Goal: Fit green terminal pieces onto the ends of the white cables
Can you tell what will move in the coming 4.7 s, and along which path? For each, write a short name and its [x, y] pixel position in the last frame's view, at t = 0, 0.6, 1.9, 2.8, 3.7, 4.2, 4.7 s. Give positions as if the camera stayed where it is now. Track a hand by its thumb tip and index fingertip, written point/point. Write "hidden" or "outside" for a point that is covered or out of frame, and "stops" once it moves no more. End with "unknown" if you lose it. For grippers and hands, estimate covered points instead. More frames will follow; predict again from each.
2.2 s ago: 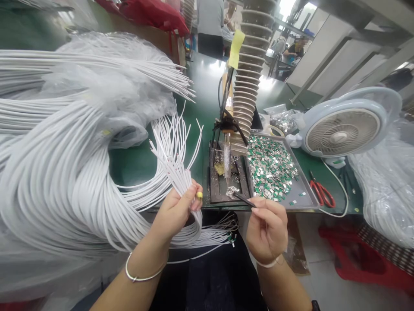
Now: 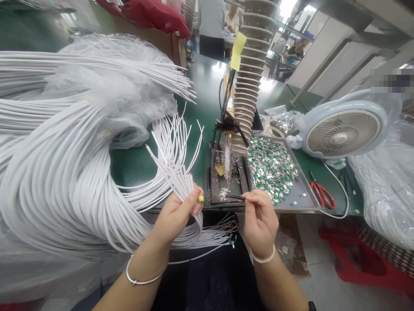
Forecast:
bunch of white cables: [184, 187] [180, 187] [199, 201] [208, 200] [207, 195] [209, 191] [210, 191]
black tweezers: [237, 197] [248, 193] [248, 193] hidden hidden hidden hidden
thin solder wire: hidden hidden [273, 211] [253, 218] [252, 221] [248, 215] [247, 215]
green terminal piece: hidden hidden hidden [230, 201] [229, 194] [231, 190] [232, 189]
left hand: [200, 190]/[201, 195] [197, 189]/[198, 192] [217, 199]/[216, 203] [229, 205]/[225, 211] [226, 199]/[224, 199] [227, 196]/[225, 194] [228, 195]/[226, 191]
right hand: [249, 202]/[245, 201] [268, 185]/[262, 182] [262, 194]/[254, 194] [235, 206]/[232, 202] [242, 213]/[237, 205] [239, 206]/[233, 200] [238, 205]/[232, 199]

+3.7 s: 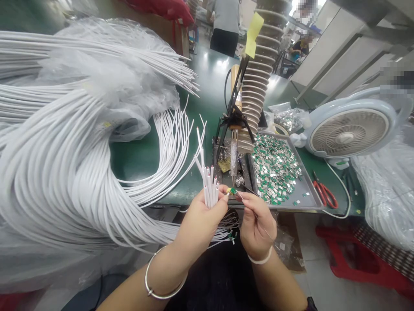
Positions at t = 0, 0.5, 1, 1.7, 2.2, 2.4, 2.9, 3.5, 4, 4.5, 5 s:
bunch of white cables: [211, 192] [212, 187] [213, 187] [214, 188] [209, 191] [209, 191] [210, 186] [212, 184] [212, 184] [217, 196] [201, 196]
thin solder wire: [257, 219] [253, 213] [253, 213] [252, 213] [255, 217] [253, 215] [259, 205] [255, 206] [256, 208] [254, 214] [290, 214]
green terminal piece: [234, 191] [236, 187] [237, 186] [235, 188] [234, 196] [233, 195] [231, 187] [232, 183] [233, 183] [233, 192] hidden
left hand: [230, 197]/[228, 196] [231, 193]/[229, 191] [232, 192]/[230, 188] [229, 192]/[230, 189] [229, 196]/[229, 199] [230, 197]/[231, 202] [230, 193]/[229, 198] [230, 188]/[230, 193] [230, 188]/[230, 190] [233, 199]/[234, 205] [220, 196]/[220, 210]
right hand: [246, 211]/[242, 203] [243, 204]/[239, 198] [242, 203]/[237, 197] [241, 203]/[237, 197] [240, 199]/[234, 197] [239, 200]/[234, 199] [251, 202]/[247, 193] [245, 200]/[239, 194] [244, 199]/[237, 193] [242, 204]/[233, 198] [276, 202]/[268, 192]

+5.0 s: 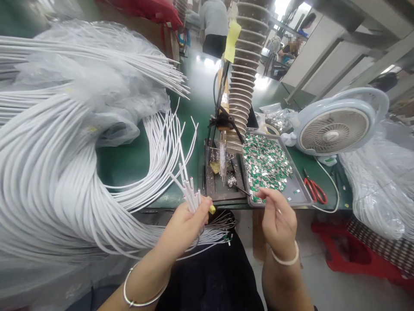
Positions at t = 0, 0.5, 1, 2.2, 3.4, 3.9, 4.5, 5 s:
bunch of white cables: [193, 199] [195, 203] [195, 202] [205, 198] [203, 192] [203, 190] [204, 188] [204, 187]
thin solder wire: [279, 212] [273, 190] [276, 190] [252, 212] [247, 215] [244, 214] [243, 210] [243, 210]
green terminal piece: hidden hidden hidden [226, 200] [224, 192] [225, 190] [227, 187] [227, 187]
left hand: [211, 197]/[213, 211] [209, 212]/[211, 206] [207, 211]/[212, 204] [224, 202]/[223, 200] [223, 195]/[221, 195] [222, 194]/[220, 194] [221, 191]/[222, 191] [221, 191]/[222, 190]
right hand: [267, 201]/[258, 191] [255, 183]/[250, 179] [260, 182]/[256, 184] [232, 204]/[229, 201] [239, 212]/[234, 203] [236, 208]/[228, 202] [236, 204]/[228, 197] [235, 203]/[228, 196]

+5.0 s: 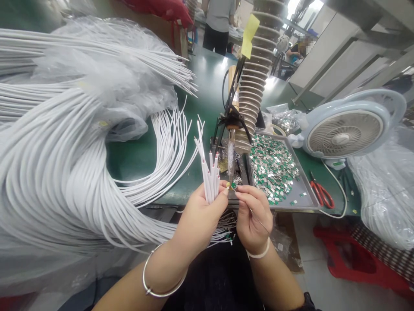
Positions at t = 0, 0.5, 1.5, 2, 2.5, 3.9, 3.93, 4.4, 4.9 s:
bunch of white cables: [211, 185] [211, 187] [210, 190] [211, 184] [211, 183] [206, 199] [206, 199] [202, 205] [200, 201]
thin solder wire: [250, 210] [250, 211] [251, 209] [252, 208] [252, 205] [287, 202] [287, 201] [284, 194] [286, 195]
green terminal piece: [234, 186] [233, 188] [229, 192] [228, 184] [229, 182] hidden hidden hidden hidden
right hand: [242, 203]/[235, 195] [242, 204]/[236, 197] [242, 204]/[235, 194] [242, 202]/[233, 195] [243, 198]/[235, 191] [273, 192]/[265, 187] [272, 190]/[265, 185] [264, 184]/[260, 186] [271, 183]/[264, 180]

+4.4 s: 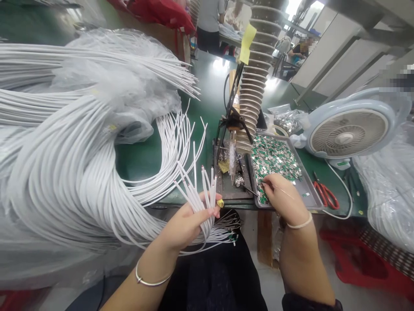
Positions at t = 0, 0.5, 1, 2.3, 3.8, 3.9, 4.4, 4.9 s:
bunch of white cables: [204, 204] [202, 200] [199, 199] [208, 205] [210, 198] [210, 197] [214, 190] [213, 190]
thin solder wire: [287, 194] [288, 194] [294, 203] [249, 238] [255, 214] [254, 215] [255, 220] [253, 217]
left hand: [219, 209]/[221, 199] [217, 200]/[219, 200] [210, 193]/[209, 198] [224, 207]/[223, 200] [227, 201]/[226, 205] [227, 200]/[227, 202] [232, 195]/[230, 193] [232, 195]/[230, 193]
right hand: [266, 184]/[263, 186] [273, 182]/[266, 180] [276, 187]/[272, 188] [225, 220]/[218, 226] [238, 204]/[234, 201] [241, 207]/[235, 197] [248, 213]/[243, 204] [243, 207]/[236, 201]

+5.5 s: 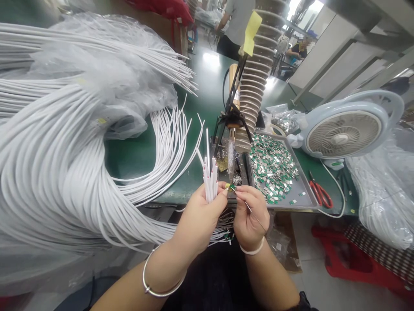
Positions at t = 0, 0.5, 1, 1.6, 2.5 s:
green terminal piece: [232, 187] [234, 185] [233, 184] [231, 192] [228, 195]
left hand: [229, 191]/[227, 188] [229, 188]/[228, 186] [228, 189]/[227, 185] [227, 193]/[225, 196] [227, 200]/[227, 205]

